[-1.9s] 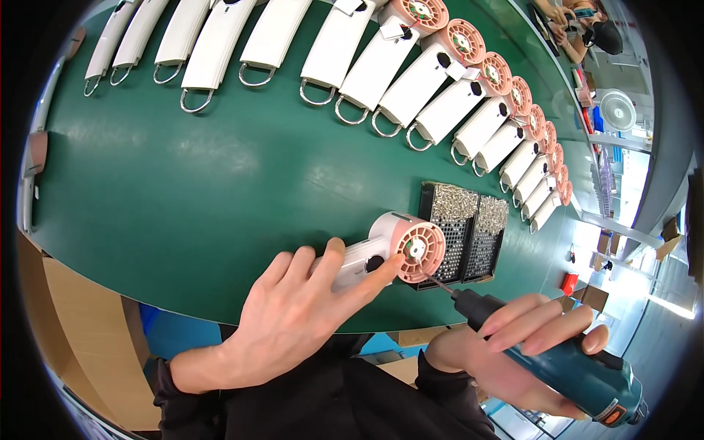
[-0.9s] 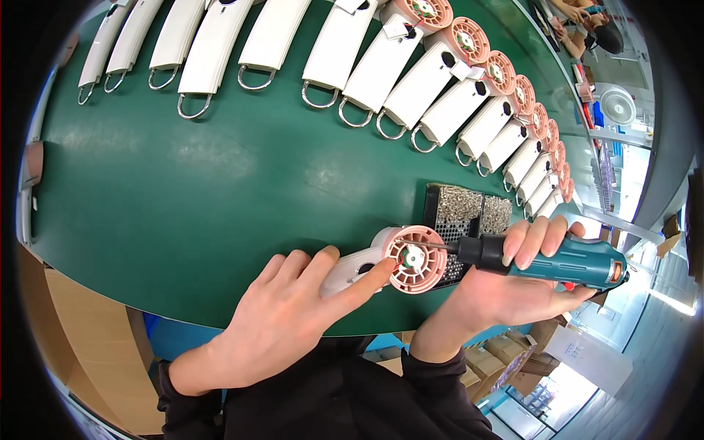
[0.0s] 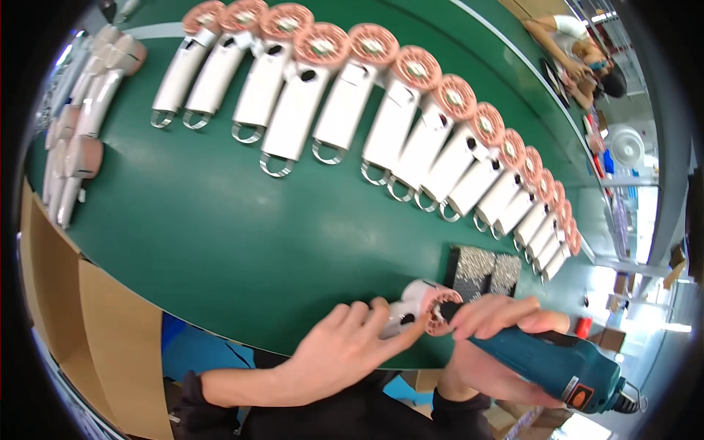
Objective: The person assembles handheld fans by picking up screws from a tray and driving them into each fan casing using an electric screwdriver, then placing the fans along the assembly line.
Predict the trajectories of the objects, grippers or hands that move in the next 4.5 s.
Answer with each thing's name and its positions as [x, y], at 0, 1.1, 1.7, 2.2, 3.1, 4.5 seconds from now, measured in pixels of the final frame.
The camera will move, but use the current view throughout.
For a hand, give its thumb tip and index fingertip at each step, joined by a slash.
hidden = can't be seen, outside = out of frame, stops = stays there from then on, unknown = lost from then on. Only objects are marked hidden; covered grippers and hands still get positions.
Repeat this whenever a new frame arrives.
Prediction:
teal electric screwdriver: [533, 357] [557, 375] [561, 340] [562, 339] [539, 369] [565, 326]
white and pink handheld fan: [409, 313] [408, 309] [397, 304] [397, 303] [407, 312] [394, 309]
left hand: [374, 337]/[419, 312] [370, 331]/[419, 311] [363, 328]/[409, 307] [363, 327]/[408, 308] [371, 333]/[418, 314] [360, 336]/[402, 312]
right hand: [549, 421]/[535, 314] [570, 405]/[593, 367] [563, 321]/[569, 313] [560, 318]/[565, 314] [537, 382]/[554, 353] [565, 303]/[569, 299]

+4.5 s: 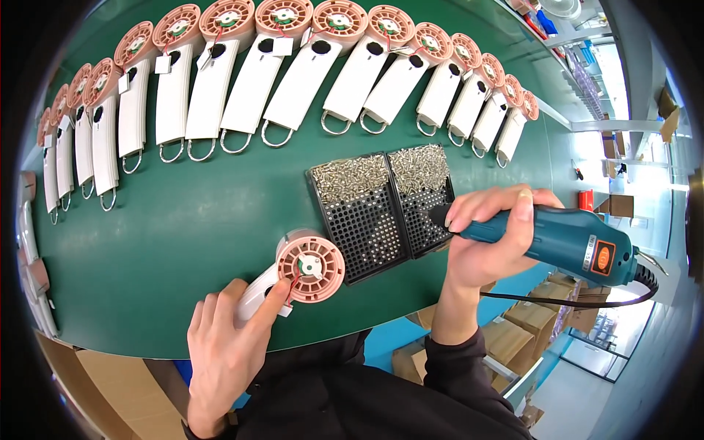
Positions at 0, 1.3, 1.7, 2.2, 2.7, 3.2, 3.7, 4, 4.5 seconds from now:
teal electric screwdriver: [539, 234] [430, 416] [420, 426] [513, 417] [549, 268] [545, 256] [550, 246] [552, 252] [545, 222]
white and pink handheld fan: [277, 280] [289, 279] [289, 281] [287, 268] [433, 175] [522, 137] [526, 117] [528, 128] [528, 128]
left hand: [260, 322]/[275, 284] [261, 317]/[289, 282] [266, 323]/[290, 278] [269, 309]/[286, 270] [406, 227]/[424, 162] [517, 170]/[526, 150] [527, 158]/[527, 134] outside [115, 48]/[110, 52]
right hand: [525, 196]/[533, 187] [433, 437]/[467, 384] [332, 397]/[369, 365] [430, 425]/[470, 369] [561, 230]/[562, 237] [553, 223]/[554, 230] [560, 220]/[556, 222] [562, 223]/[559, 224] [547, 203]/[547, 202]

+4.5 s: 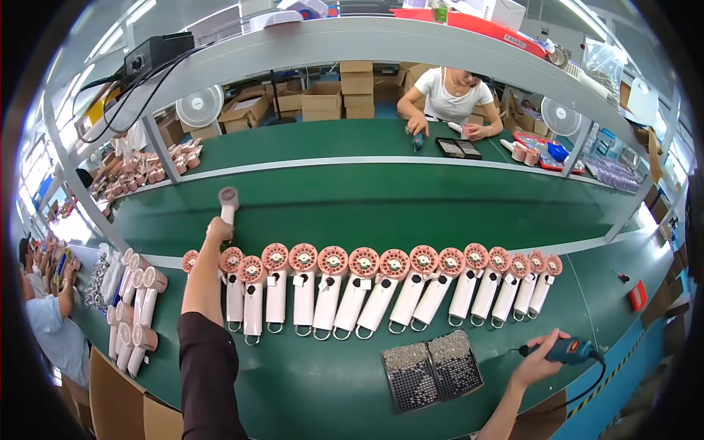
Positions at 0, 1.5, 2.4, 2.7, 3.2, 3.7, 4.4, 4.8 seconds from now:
teal electric screwdriver: [561, 351] [484, 362] [416, 409] [396, 422] [467, 408] [475, 380] [476, 388] [424, 409]
white and pink handheld fan: [228, 211] [318, 385] [338, 380] [340, 379] [333, 386] [345, 413] [360, 410] [361, 408]
left hand: [240, 227]/[235, 226] [352, 402]/[342, 386] [366, 397]/[355, 377] [368, 396]/[356, 377] [362, 410]/[344, 390] [324, 425]/[322, 398] [332, 424]/[363, 404] [336, 426]/[370, 406]
right hand: [558, 337]/[561, 336] [461, 348]/[476, 336] [416, 412]/[425, 390] [389, 429]/[407, 413] [472, 401]/[480, 382] [465, 364]/[480, 351] [482, 374]/[484, 359] [437, 409]/[432, 384]

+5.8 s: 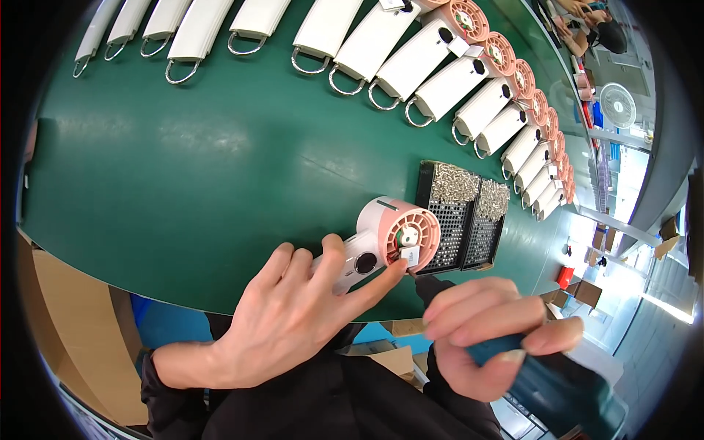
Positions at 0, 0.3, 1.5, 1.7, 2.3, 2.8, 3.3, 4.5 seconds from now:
teal electric screwdriver: [523, 363] [521, 370] [568, 272] [568, 282] [563, 341] [550, 348] [572, 280] [576, 332]
white and pink handheld fan: [366, 251] [364, 253] [356, 257] [359, 258] [370, 256] [368, 259] [343, 244] [350, 246]
left hand: [325, 288]/[396, 263] [324, 290]/[394, 265] [299, 284]/[376, 261] [303, 282]/[382, 259] [316, 284]/[388, 261] [321, 285]/[384, 262] [291, 272]/[361, 246] [298, 273]/[369, 246]
right hand: [497, 364]/[540, 330] [449, 358]/[514, 340] [567, 235]/[573, 229] [582, 260]/[591, 246] [584, 344]/[603, 309] [520, 321]/[539, 297] [586, 267]/[597, 253] [600, 332]/[618, 297]

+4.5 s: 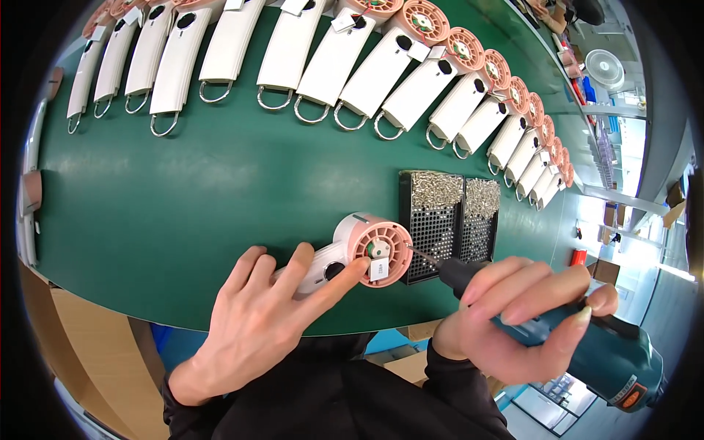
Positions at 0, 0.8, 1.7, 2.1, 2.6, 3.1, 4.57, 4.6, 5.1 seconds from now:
teal electric screwdriver: [556, 332] [537, 326] [556, 262] [550, 258] [553, 259] [548, 256] [540, 252] [537, 250] [531, 250]
white and pink handheld fan: [337, 262] [337, 264] [325, 269] [321, 275] [316, 271] [297, 277] [318, 273] [315, 272] [319, 265]
left hand: [293, 290]/[353, 260] [306, 295]/[313, 252] [306, 299]/[310, 257] [303, 298]/[312, 259] [303, 295]/[302, 256] [298, 298]/[286, 258] [307, 299]/[291, 259] [309, 299]/[294, 258] [314, 297]/[296, 259]
right hand: [584, 330]/[601, 292] [503, 285]/[524, 263] [587, 251]/[564, 252] [585, 254]/[565, 243] [584, 254]/[566, 243] [580, 252]/[561, 249] [570, 243]/[550, 249] [570, 243]/[550, 249] [556, 237]/[543, 239]

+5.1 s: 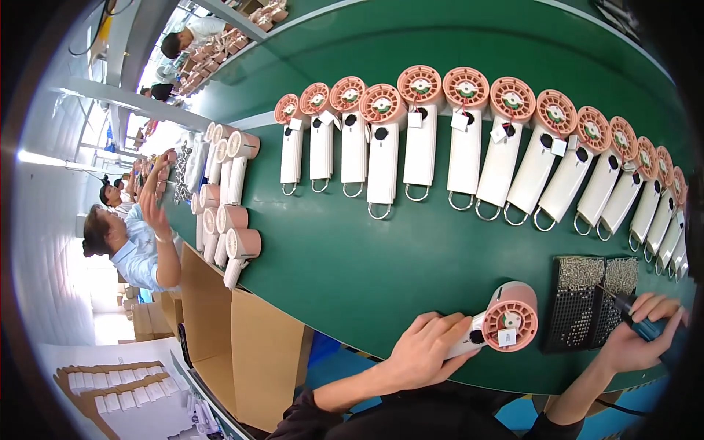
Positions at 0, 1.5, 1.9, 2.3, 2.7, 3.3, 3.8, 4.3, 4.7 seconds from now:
teal electric screwdriver: [649, 328] [655, 355] [657, 353] [641, 378] [550, 438] [617, 418] [639, 383] [644, 372] [642, 373]
white and pink handheld fan: [481, 328] [477, 312] [477, 311] [433, 274] [470, 278] [484, 303] stops
left hand: [469, 352]/[464, 319] [465, 333]/[468, 298] [468, 335]/[468, 296] [415, 292]/[451, 275] [448, 286]/[490, 276] [475, 325]/[469, 282] [469, 326]/[471, 291] [463, 327]/[499, 306] [464, 332]/[502, 321]
right hand: [671, 312]/[660, 315] [660, 322]/[674, 311] [655, 316]/[667, 308] unknown

